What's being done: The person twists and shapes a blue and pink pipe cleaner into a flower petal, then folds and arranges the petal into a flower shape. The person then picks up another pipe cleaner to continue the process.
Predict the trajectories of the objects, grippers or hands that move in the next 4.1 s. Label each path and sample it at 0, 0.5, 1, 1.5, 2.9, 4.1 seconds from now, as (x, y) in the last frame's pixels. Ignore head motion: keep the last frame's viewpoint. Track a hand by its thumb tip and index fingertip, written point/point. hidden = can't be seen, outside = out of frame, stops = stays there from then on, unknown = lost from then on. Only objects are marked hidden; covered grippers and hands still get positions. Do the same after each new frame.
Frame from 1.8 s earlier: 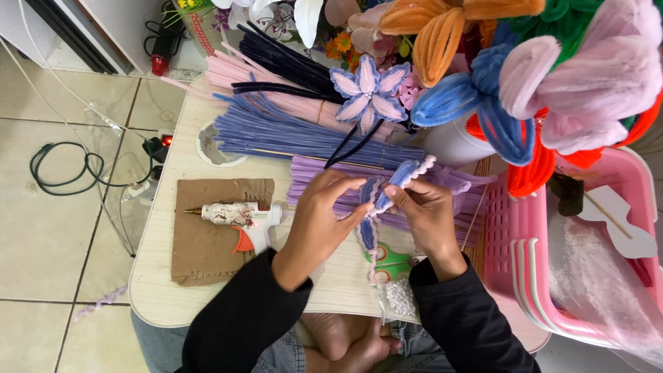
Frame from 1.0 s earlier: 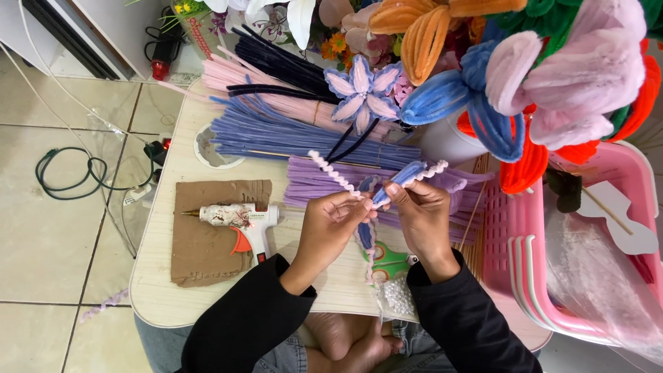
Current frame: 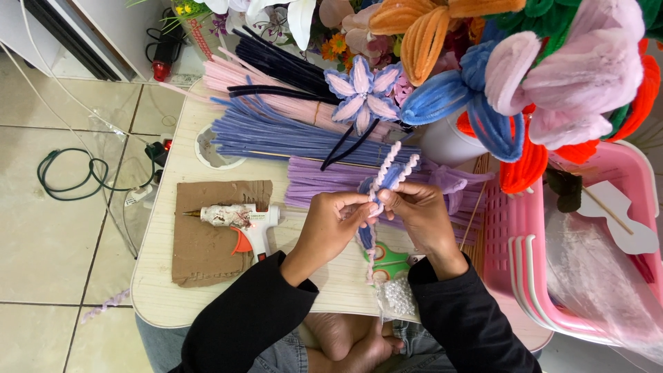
blue and pink pipe cleaner petal: (384, 190) (376, 205) (376, 212) (370, 183) (360, 179) (366, 198)
left hand: (375, 207)/(381, 202) (385, 194)/(395, 203) (381, 205)/(386, 218) (368, 184)/(365, 179) (369, 182)/(373, 190) (371, 200)/(376, 194)
right hand: (378, 193)/(378, 194) (381, 190)/(380, 190) (383, 188)/(387, 193) (395, 178)/(396, 185) (387, 182)/(389, 174) (388, 186)/(377, 188)

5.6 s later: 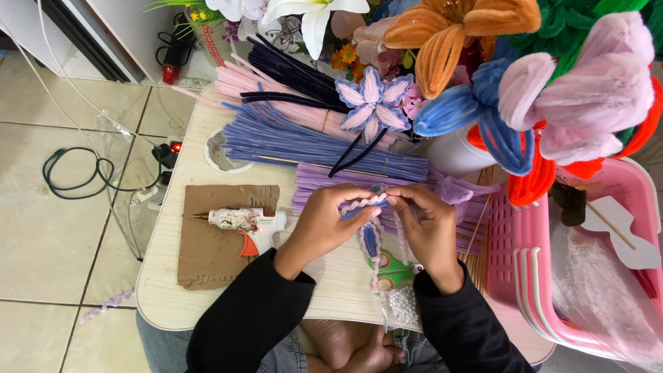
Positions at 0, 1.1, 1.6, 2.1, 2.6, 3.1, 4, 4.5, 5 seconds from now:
blue and pink pipe cleaner petal: (366, 203) (368, 202) (361, 204) (358, 217) (364, 223) (375, 213) (366, 193) (358, 194) (358, 191)
left hand: (378, 210)/(379, 197) (379, 202)/(380, 201) (373, 206)/(376, 203) (364, 212)/(368, 202) (377, 218)/(380, 208) (379, 202)/(381, 192) (364, 184)/(360, 177) (357, 177)/(357, 169) (356, 172)/(355, 164)
right hand: (391, 194)/(388, 191) (387, 199)/(384, 197) (384, 209)/(375, 205) (383, 209)/(373, 206) (388, 204)/(390, 196) (386, 201)/(389, 185) (367, 215)/(377, 186) (364, 216)/(367, 189) (368, 213)/(370, 187)

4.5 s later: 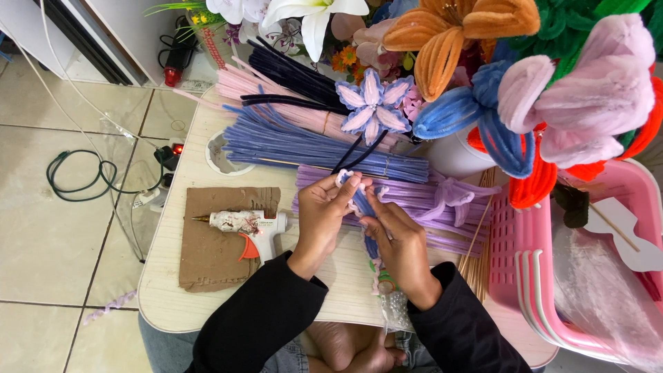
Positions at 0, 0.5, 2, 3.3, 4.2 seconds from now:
left hand: (358, 179)/(358, 171) (356, 174)/(355, 167) (371, 190)/(367, 179) (381, 200)/(374, 193) (380, 199)/(376, 197)
right hand: (364, 218)/(367, 192) (368, 216)/(370, 190) (373, 210)/(375, 195) (386, 202)/(383, 199) (388, 202)/(382, 200)

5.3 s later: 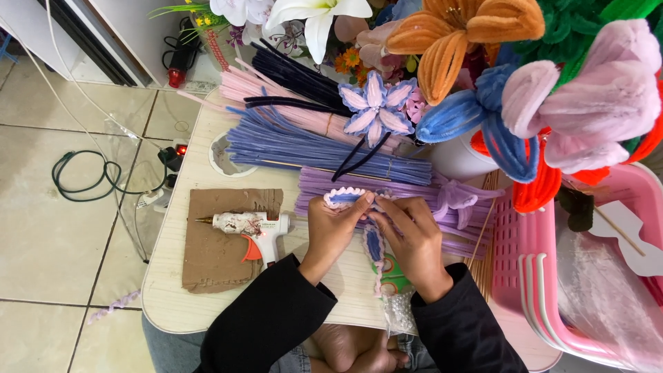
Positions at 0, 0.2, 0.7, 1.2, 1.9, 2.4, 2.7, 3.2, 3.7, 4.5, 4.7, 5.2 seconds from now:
blue and pink pipe cleaner petal: (347, 198) (348, 199) (350, 202) (354, 202) (366, 220) (352, 201) (355, 203) (355, 205) (358, 209) (357, 207) (360, 206) (359, 198)
left hand: (371, 194)/(368, 199) (373, 198)/(369, 202) (377, 199)/(371, 201) (382, 203)/(375, 197) (392, 232)/(392, 221) (377, 196)/(373, 192) (378, 197)/(378, 194) (379, 199)/(378, 198) (385, 215)/(384, 205) (383, 213)/(380, 203) (383, 213)/(381, 202) (368, 192)/(371, 187)
right hand: (375, 209)/(379, 199) (377, 207)/(381, 196) (381, 205)/(382, 201) (384, 204)/(385, 202) (398, 218)/(394, 221) (377, 208)/(375, 214) (379, 211)/(377, 208) (384, 209)/(379, 209) (386, 206)/(385, 201) (382, 219)/(374, 216) (383, 216)/(373, 217) (375, 213)/(370, 215)

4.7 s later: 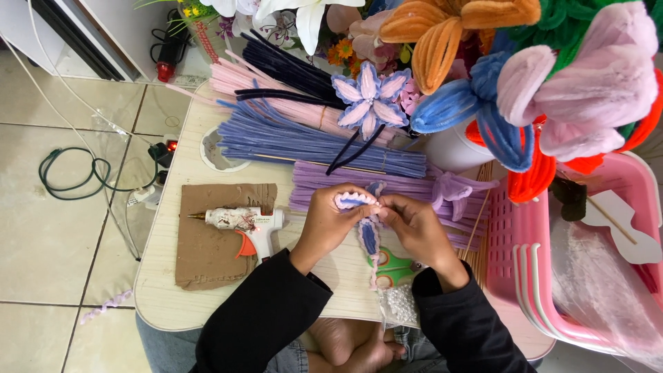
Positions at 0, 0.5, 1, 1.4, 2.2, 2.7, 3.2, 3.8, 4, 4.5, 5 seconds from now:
blue and pink pipe cleaner petal: (355, 200) (355, 192) (361, 187) (359, 189) (368, 174) (387, 192) (391, 201) (391, 200) (389, 196) (395, 194) (398, 192)
left hand: (379, 207)/(377, 196) (364, 185)/(367, 180) (345, 175)/(341, 169) (338, 176)/(342, 176) (371, 191)/(369, 183) (383, 208)/(387, 217) (388, 212)/(389, 228) (384, 203)/(382, 225) (379, 202)/(381, 221) (382, 211)/(386, 223) (380, 209)/(389, 213)
right hand: (379, 210)/(369, 211) (371, 206)/(366, 208) (380, 201)/(373, 210) (379, 200)/(373, 206) (385, 199)/(386, 199) (407, 191)/(398, 178) (398, 189)/(388, 178) (410, 185)/(394, 181) (392, 190)/(388, 179) (388, 191)/(388, 174) (384, 191)/(385, 173)

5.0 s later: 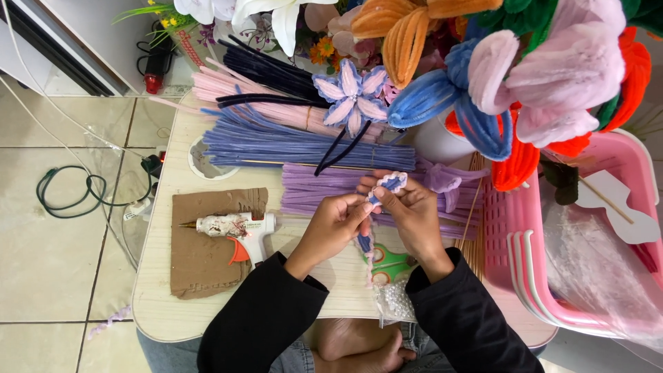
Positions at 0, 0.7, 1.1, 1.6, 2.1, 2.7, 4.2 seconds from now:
blue and pink pipe cleaner petal: (386, 188) (384, 189) (381, 187) (380, 185) (371, 193) (371, 195) (376, 189)
left hand: (371, 206)/(380, 210) (376, 210)/(385, 209) (371, 203)/(381, 201) (373, 204)/(379, 206) (367, 208)/(367, 219) (365, 209)/(365, 222) (375, 204)/(373, 198)
right hand: (373, 188)/(373, 169) (373, 190)/(374, 173) (371, 189)/(372, 172) (385, 181)/(383, 171) (373, 192)/(371, 174) (378, 184)/(371, 174) (377, 199)/(378, 185)

